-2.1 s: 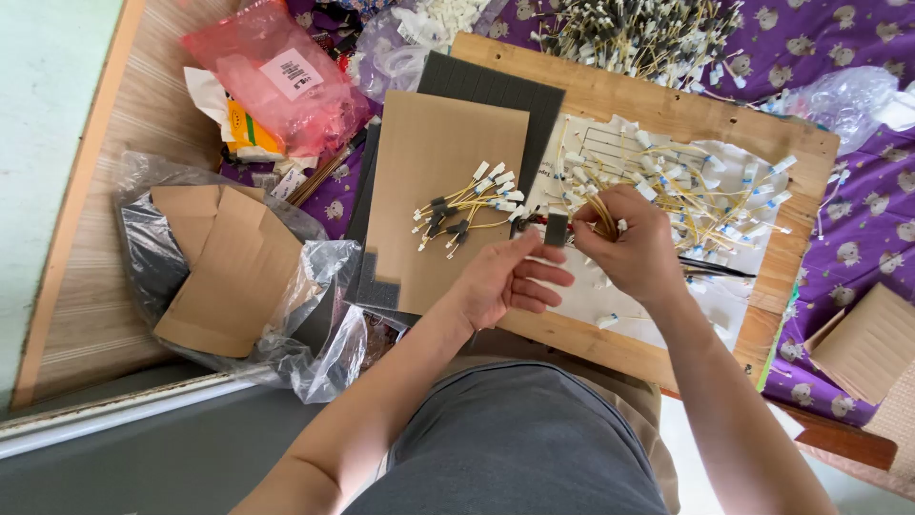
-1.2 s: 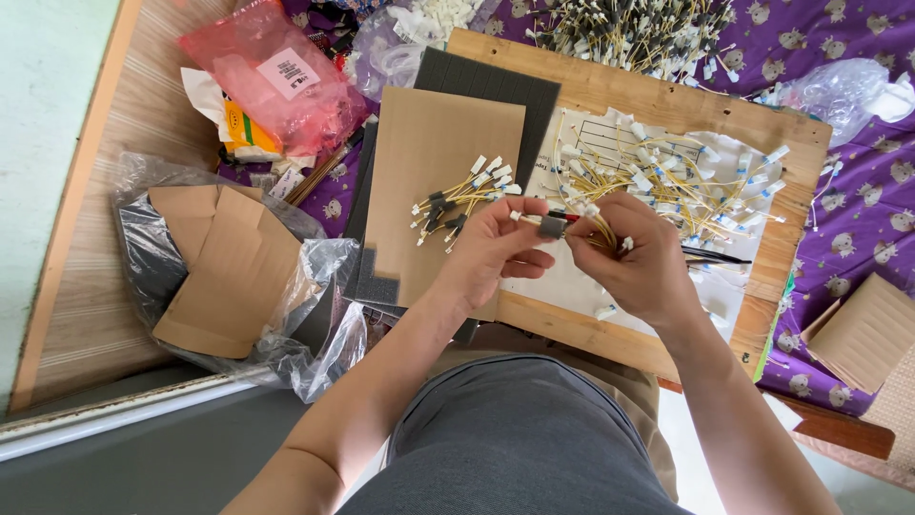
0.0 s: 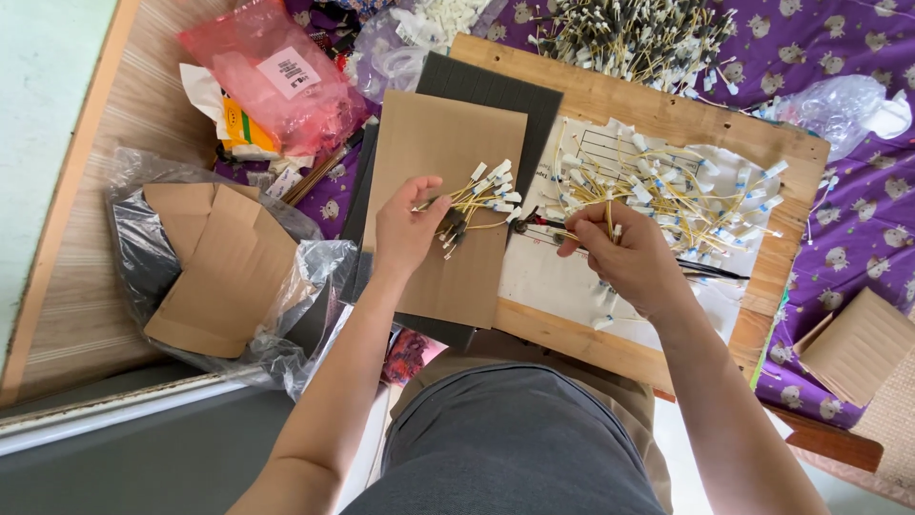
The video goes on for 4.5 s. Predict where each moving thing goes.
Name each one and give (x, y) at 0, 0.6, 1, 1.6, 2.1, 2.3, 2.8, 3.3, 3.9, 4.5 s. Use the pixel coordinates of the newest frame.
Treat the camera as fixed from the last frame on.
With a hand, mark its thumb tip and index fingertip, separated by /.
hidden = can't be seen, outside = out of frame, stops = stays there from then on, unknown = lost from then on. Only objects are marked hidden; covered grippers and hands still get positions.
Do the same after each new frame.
yellow wire with white connectors: (575, 236) (550, 219) (552, 223) (564, 231) (571, 234) (573, 234) (573, 246) (573, 246) (551, 245) (456, 195)
small gray foam pad: hidden hidden (359, 274) (516, 252) (550, 235) (553, 239) (551, 245) (551, 239) (484, 219) (431, 202)
left hand: (448, 199)/(438, 180) (367, 286)/(375, 259) (361, 287)/(363, 264) (510, 256)/(500, 238) (546, 235)/(540, 238) (553, 230)/(546, 236) (519, 207)/(556, 233) (516, 201)/(543, 197) (541, 243)/(539, 202) (424, 221)/(422, 204)
right hand: (578, 226)/(569, 224) (542, 219)/(546, 218) (555, 230)/(552, 224) (562, 240)/(562, 227) (556, 240)/(562, 233) (562, 246)/(564, 234) (565, 249)/(576, 248) (570, 249)/(575, 248) (571, 225)/(552, 243) (553, 226)/(559, 197)

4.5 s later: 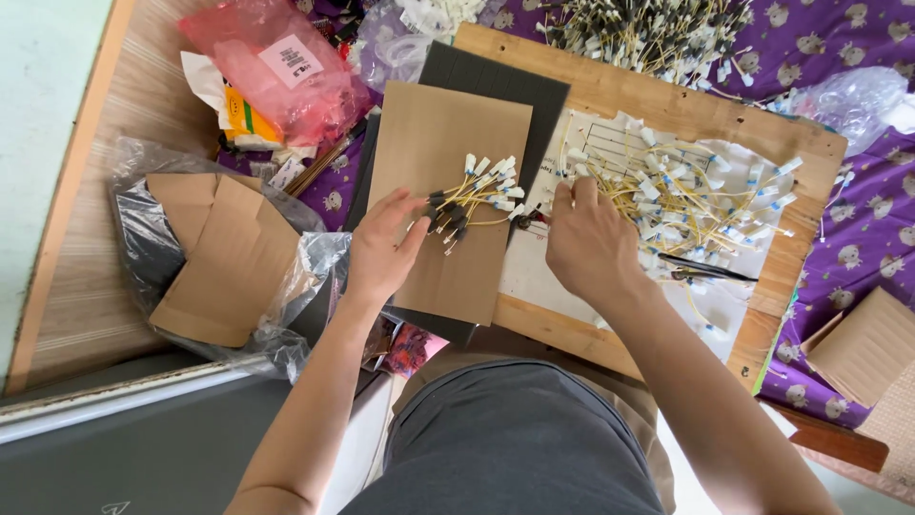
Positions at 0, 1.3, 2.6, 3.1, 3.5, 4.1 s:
yellow wire with white connectors: hidden (571, 228) (574, 247) (573, 247) (572, 248) (471, 180)
small gray foam pad: hidden (488, 246) (558, 225) (556, 237) (555, 246) hidden
left hand: (428, 218)/(425, 201) (488, 254)/(477, 235) (496, 197)/(553, 220) (544, 227)/(552, 218) (544, 255)/(548, 200) (441, 185)/(430, 178)
right hand: (559, 225)/(566, 195) (571, 239)/(567, 220) (570, 245)/(574, 249) (574, 249)/(573, 252) (576, 254)/(575, 258) (585, 224)/(583, 223)

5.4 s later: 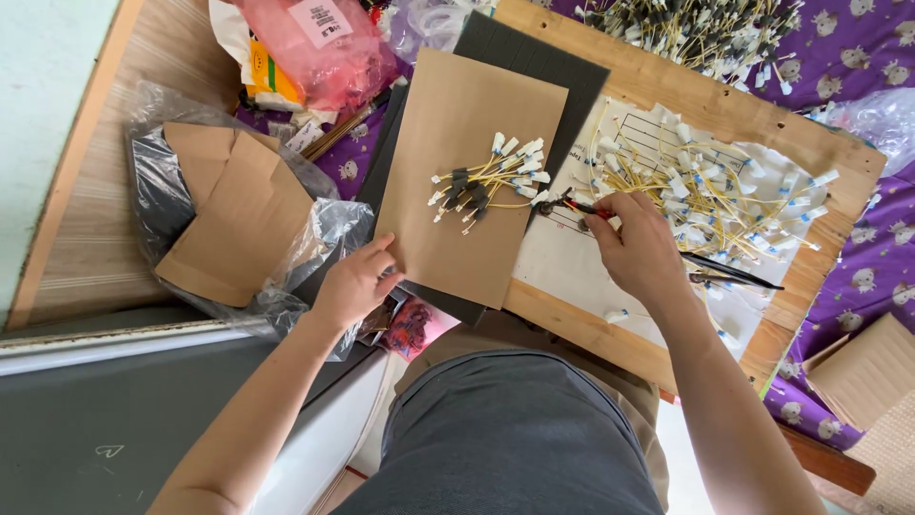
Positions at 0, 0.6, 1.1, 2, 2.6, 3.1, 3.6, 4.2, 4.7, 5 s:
yellow wire with white connectors: (593, 215) (600, 217) (602, 217) (606, 218) (597, 238) (576, 248) (466, 148) stops
small gray foam pad: hidden (570, 221) (579, 217) (587, 213) (574, 229) (506, 184) (448, 146) stops
yellow wire with white connectors: (622, 316) (622, 316) (622, 316) (622, 316) hidden hidden (638, 322) (629, 267) (608, 179) (603, 193)
small gray foam pad: hidden hidden hidden hidden hidden hidden hidden hidden (435, 234) (500, 231)
left hand: (399, 278)/(390, 267) (564, 231)/(555, 226) (573, 223)/(562, 224) (543, 195)/(594, 226) (563, 200)/(584, 199) (573, 255)/(579, 202) (415, 186)/(417, 172) (393, 284)/(369, 293) (436, 245)/(426, 232) (496, 233)/(486, 212)
right hand: (593, 220)/(598, 214) (599, 220)/(599, 209) (602, 222)/(600, 209) (609, 213)/(614, 214) (604, 243)/(605, 248) (585, 258)/(587, 261) (649, 328)/(646, 322) (599, 303)/(598, 297) (601, 203)/(591, 181) (601, 221)/(585, 197)

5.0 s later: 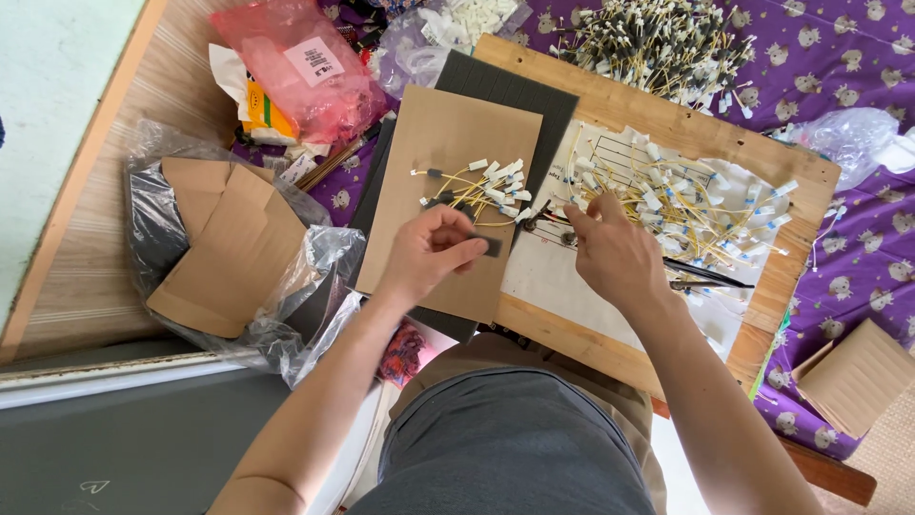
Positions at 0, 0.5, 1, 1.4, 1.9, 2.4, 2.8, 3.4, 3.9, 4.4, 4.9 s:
brown backing sheet with foam pads: (453, 189) (453, 189) (453, 189) (453, 189) (453, 189) (453, 189) (453, 189) (453, 189) (453, 189) (453, 189) (469, 205)
bunch of foam-wrapped yellow wires: (475, 195) (475, 195) (475, 195) (475, 195) (475, 195) (475, 195) (486, 193) (489, 202) (635, 76) hidden hidden
yellow wire with white connectors: (580, 207) (579, 222) (579, 224) (584, 237) (584, 243) (570, 254) (489, 193) hidden hidden hidden hidden
small gray foam pad: (486, 246) (562, 229) (567, 227) (569, 223) (568, 235) hidden hidden hidden hidden hidden hidden
left hand: (482, 247)/(473, 229) (556, 236)/(548, 234) (567, 219)/(554, 234) (523, 185)/(572, 219) (541, 206)/(564, 197) (570, 265)/(573, 194) (457, 180)/(459, 168) (467, 216)/(459, 204) (626, 51)/(634, 42) (551, 83)/(556, 58) (498, 139)/(506, 106)
right hand: (581, 235)/(565, 213) (577, 231)/(569, 217) (586, 234)/(580, 215) (584, 243)/(585, 241) (588, 250)/(585, 247) (582, 257)/(577, 256) (573, 257)/(583, 233) (595, 301)/(600, 281) (595, 301)/(597, 285) (616, 284)/(618, 265) (613, 306)/(614, 288)

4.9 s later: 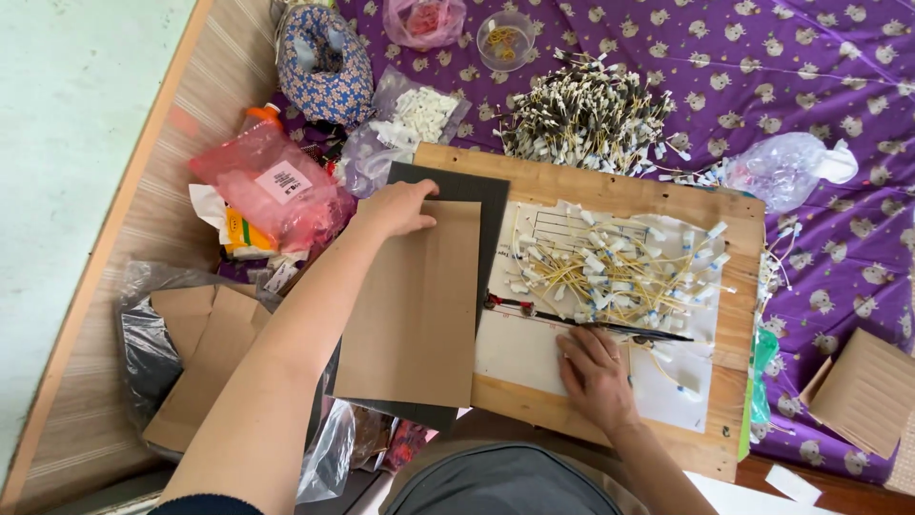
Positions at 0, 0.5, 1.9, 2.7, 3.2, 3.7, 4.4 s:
brown backing sheet with foam pads: (412, 289) (369, 291) (415, 329) (405, 319) stops
yellow wire with white connectors: hidden hidden (544, 311) (504, 292) (511, 292) (508, 290) (508, 327)
small gray foam pad: hidden hidden hidden (466, 287) (503, 297) (497, 294) (497, 323)
left hand: (432, 223)/(434, 193) (345, 212)/(327, 199) (475, 250)/(475, 239) (451, 297)/(446, 273) (497, 304)/(493, 305) (471, 291)/(505, 313) (470, 297)/(497, 293)
right hand: (564, 356)/(560, 339) (560, 355)/(561, 348) (555, 322)/(554, 310) (510, 297)/(499, 286) (510, 299)/(504, 287) (506, 287)/(507, 290) (503, 330)/(502, 333)

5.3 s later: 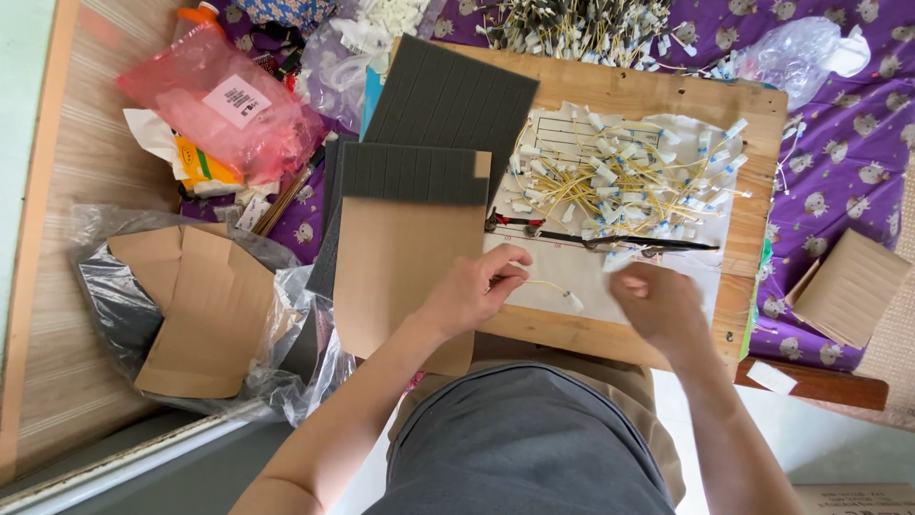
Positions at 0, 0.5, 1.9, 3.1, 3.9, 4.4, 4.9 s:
yellow wire with white connectors: (622, 263) (652, 261) (536, 226) (535, 245) (542, 240) (508, 273) (534, 307)
small gray foam pad: hidden (473, 190) (515, 232) (512, 255) (518, 243) (482, 273) (506, 291)
left hand: (519, 282)/(530, 261) (453, 183)/(463, 156) (509, 241)/(505, 238) (502, 236)/(521, 234) (506, 259)/(499, 191) (517, 284)/(517, 262) (444, 188)/(452, 185)
right hand: (608, 280)/(612, 282) (655, 278)/(659, 273) (534, 234)/(527, 220) (525, 246)/(531, 243) (537, 255)/(537, 255) (545, 278)/(548, 273) (649, 307)/(649, 317)

